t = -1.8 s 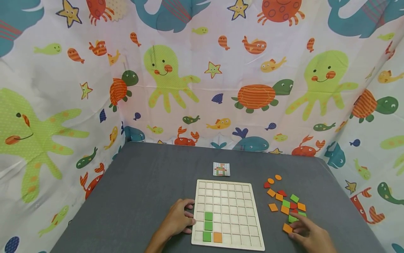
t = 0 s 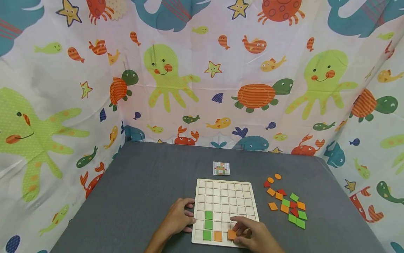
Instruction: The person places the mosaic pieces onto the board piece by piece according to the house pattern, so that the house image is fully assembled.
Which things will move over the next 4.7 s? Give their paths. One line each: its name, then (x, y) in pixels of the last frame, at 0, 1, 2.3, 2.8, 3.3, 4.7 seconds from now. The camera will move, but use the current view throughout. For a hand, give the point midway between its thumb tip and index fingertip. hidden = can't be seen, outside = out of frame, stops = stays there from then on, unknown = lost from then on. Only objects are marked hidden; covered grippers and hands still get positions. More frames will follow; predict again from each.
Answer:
right hand: (233, 228) (230, 229) (281, 209) (291, 212) (295, 215) (300, 218)

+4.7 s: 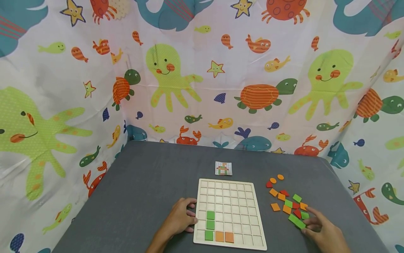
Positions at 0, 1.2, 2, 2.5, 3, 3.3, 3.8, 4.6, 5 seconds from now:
green square tile: (300, 225) (255, 216) (240, 218) stops
right hand: (302, 219) (256, 208) (241, 209) (239, 209) (246, 208) (255, 209) (272, 210) (289, 214) (294, 216)

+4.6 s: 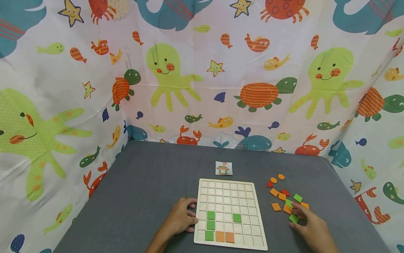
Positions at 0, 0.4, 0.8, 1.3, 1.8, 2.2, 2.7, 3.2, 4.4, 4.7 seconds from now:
green square tile: (294, 219) (294, 219) (292, 218) (282, 215) (268, 217) (257, 219) (247, 222) (242, 225) (238, 227) (238, 228)
right hand: (289, 214) (294, 216) (294, 215) (283, 211) (268, 211) (258, 213) (247, 215) (242, 219) (239, 219) (246, 215)

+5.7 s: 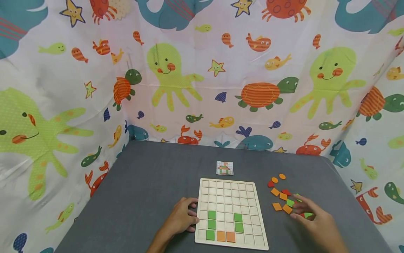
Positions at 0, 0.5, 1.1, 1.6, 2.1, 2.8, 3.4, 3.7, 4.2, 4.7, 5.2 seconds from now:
green square tile: (308, 215) (308, 215) (309, 216) (309, 219) (305, 216) (281, 214) (267, 218) (260, 221) (247, 227) (242, 235) (241, 238)
right hand: (291, 204) (300, 208) (305, 211) (310, 216) (306, 211) (281, 207) (267, 211) (259, 214) (246, 220) (241, 227) (240, 231)

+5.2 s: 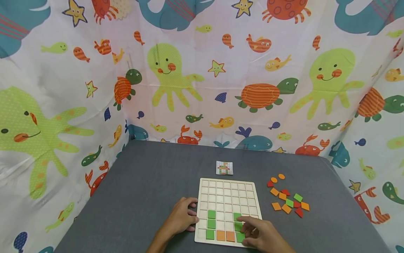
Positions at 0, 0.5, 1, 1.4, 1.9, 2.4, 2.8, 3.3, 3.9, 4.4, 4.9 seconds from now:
orange square tile: (276, 207) (276, 207) (276, 207) (276, 207) (276, 207) (276, 207) (276, 207) (275, 209) (273, 209) (260, 204) (244, 206)
right hand: (239, 230) (238, 230) (241, 226) (247, 218) (264, 207) (277, 205) (278, 205) (276, 206) (274, 203) (262, 199) (246, 199)

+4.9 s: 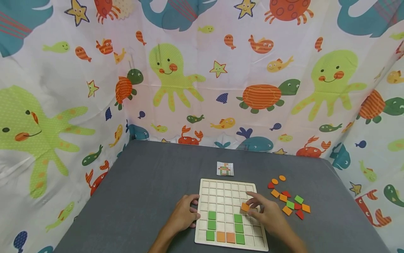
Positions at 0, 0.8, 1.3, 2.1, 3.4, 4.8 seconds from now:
orange square tile: (245, 207) (226, 207) (218, 209) (213, 207) stops
right hand: (247, 200) (227, 201) (219, 202) (215, 201) (255, 197) (288, 205)

